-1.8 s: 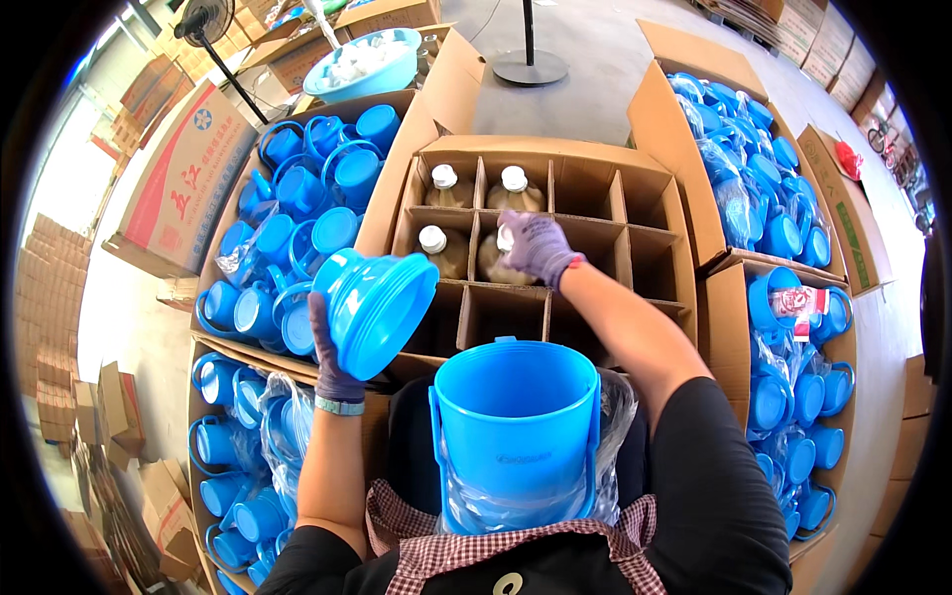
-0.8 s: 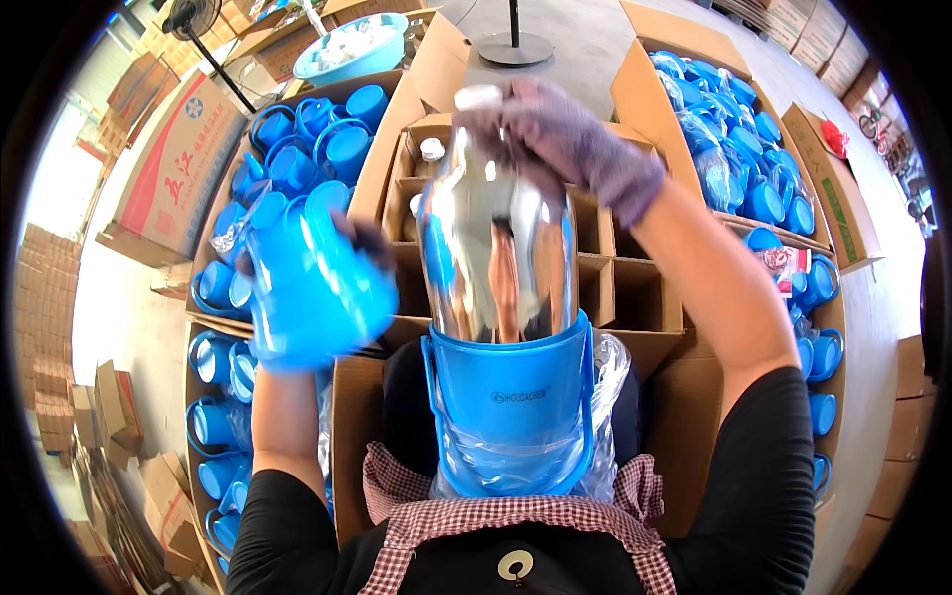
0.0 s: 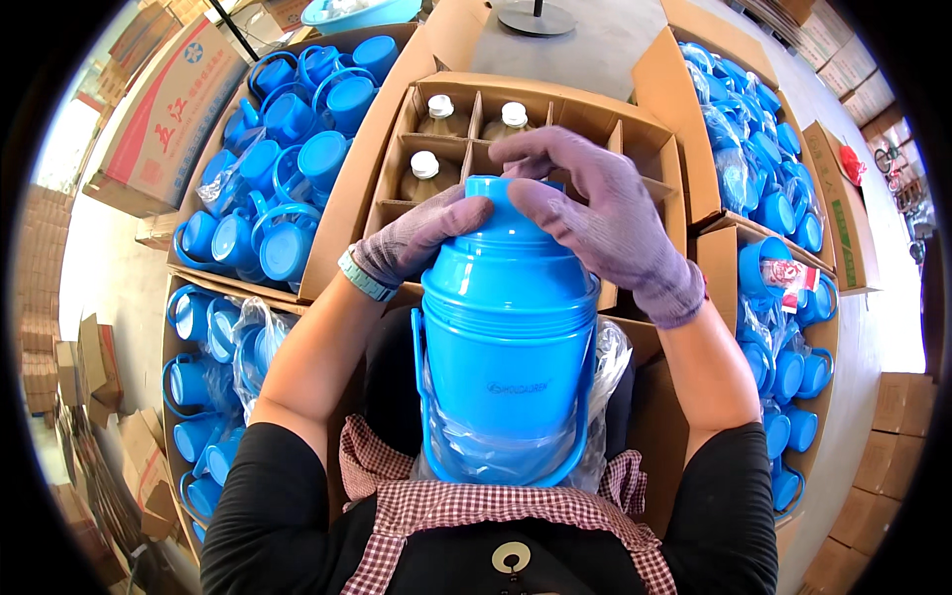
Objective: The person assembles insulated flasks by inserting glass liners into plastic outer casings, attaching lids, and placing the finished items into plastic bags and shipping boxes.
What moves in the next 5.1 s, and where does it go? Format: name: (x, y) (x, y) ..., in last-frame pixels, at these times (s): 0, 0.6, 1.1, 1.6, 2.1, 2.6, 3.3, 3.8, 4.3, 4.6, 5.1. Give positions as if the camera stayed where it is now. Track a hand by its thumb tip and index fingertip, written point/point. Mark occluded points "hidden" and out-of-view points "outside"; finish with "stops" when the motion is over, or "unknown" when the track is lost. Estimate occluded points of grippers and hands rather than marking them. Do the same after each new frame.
blue plastic flask casing with handle: (506, 387) (507, 394) (504, 397) (471, 389) (463, 506) (467, 552) (439, 568) (481, 538) (501, 512) (465, 481) (427, 386)
blue stepped flask top: (509, 245) (516, 256) (508, 258) (509, 238) (515, 517) outside outside (577, 578) (613, 532) (471, 431) (215, 365)
silver glass liner with white stopper: (515, 254) (522, 190) (513, 191) (505, 178) (604, 453) outside outside outside (537, 504) (501, 354) hidden
clear plastic bag: (528, 449) (528, 449) (528, 449) (611, 360) outside (397, 594) (379, 574) (425, 565) (400, 508) (405, 583) (429, 474)
left hand: (477, 211)/(535, 191) (495, 220)/(553, 194) (482, 212)/(529, 207) (442, 237)/(518, 219) (486, 517)/(495, 339) outside/(520, 475) outside/(508, 479) outside/(529, 452) (536, 545)/(495, 406) (361, 509)/(363, 387) (269, 401)/(292, 373)
right hand: (512, 206)/(509, 162) (496, 270)/(534, 149) (506, 265)/(533, 155) (453, 388)/(465, 252) (481, 586)/(403, 530) outside outside outside/(618, 563) (649, 552)/(663, 470) (626, 584)/(739, 463) (571, 498)/(577, 517)

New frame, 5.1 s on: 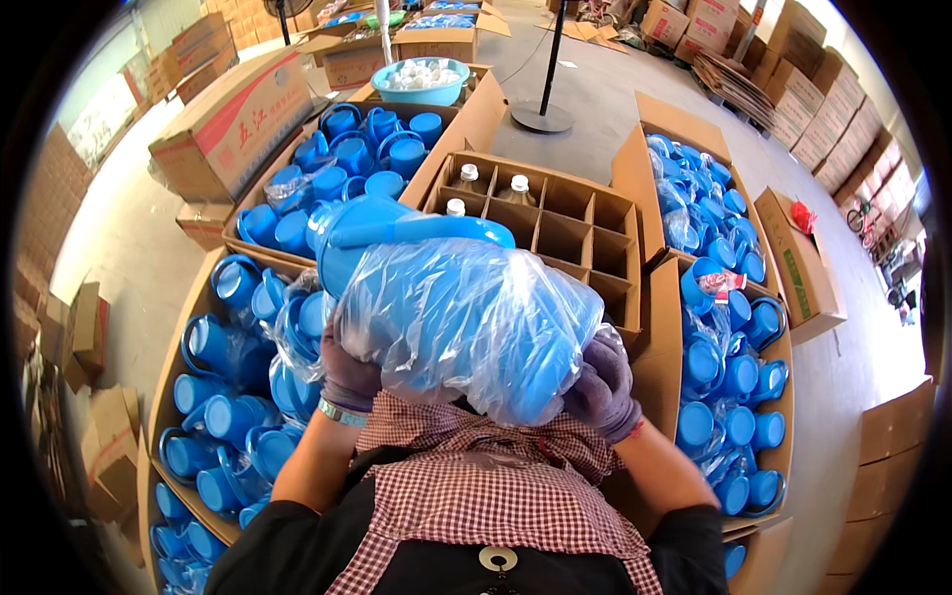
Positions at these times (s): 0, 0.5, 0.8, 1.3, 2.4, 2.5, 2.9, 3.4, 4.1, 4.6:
blue plastic flask casing with handle: (461, 312) (471, 301) (466, 307) (477, 310) (489, 409) (473, 427) (535, 387) (186, 382) (249, 398) (257, 380)
blue stepped flask top: (339, 241) (332, 228) (350, 201) (343, 212) (537, 439) (533, 451) (635, 412) (283, 312) hidden hidden
silver glass liner with white stopper: hidden hidden hidden hidden (572, 464) (563, 479) (720, 395) hidden hidden hidden
clear plastic bag: (473, 324) (484, 317) (488, 345) (504, 345) (486, 365) (470, 381) (549, 392) (204, 371) (258, 369) (260, 369)
left hand: (336, 310)/(364, 292) (337, 306)/(361, 287) (330, 302)/(360, 274) (343, 302)/(372, 279) (483, 360)/(517, 299) (518, 350)/(554, 270) (452, 444)/(463, 285) (215, 247)/(201, 221) (256, 352)/(260, 345) (274, 315)/(272, 282)
right hand: (563, 372)/(570, 363) (584, 346)/(578, 321) (572, 350)/(544, 333) (579, 374)/(552, 348) (603, 534)/(598, 433) (571, 531)/(563, 438) (684, 417)/(703, 331) (306, 331)/(321, 238) (211, 430)/(210, 407) (265, 480)/(233, 461)

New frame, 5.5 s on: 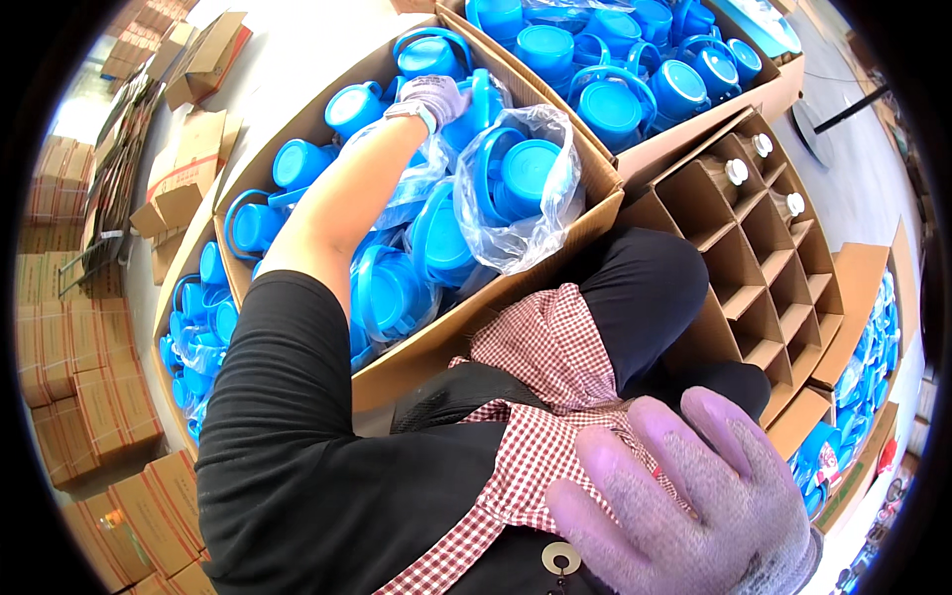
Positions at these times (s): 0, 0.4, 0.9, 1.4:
left hand: (488, 105)/(450, 95) (484, 125)/(499, 80) (480, 90)/(504, 61) (492, 96)/(480, 81)
right hand: (611, 506)/(574, 489) (646, 468)/(636, 430) (651, 449)/(650, 392) (680, 443)/(689, 390)

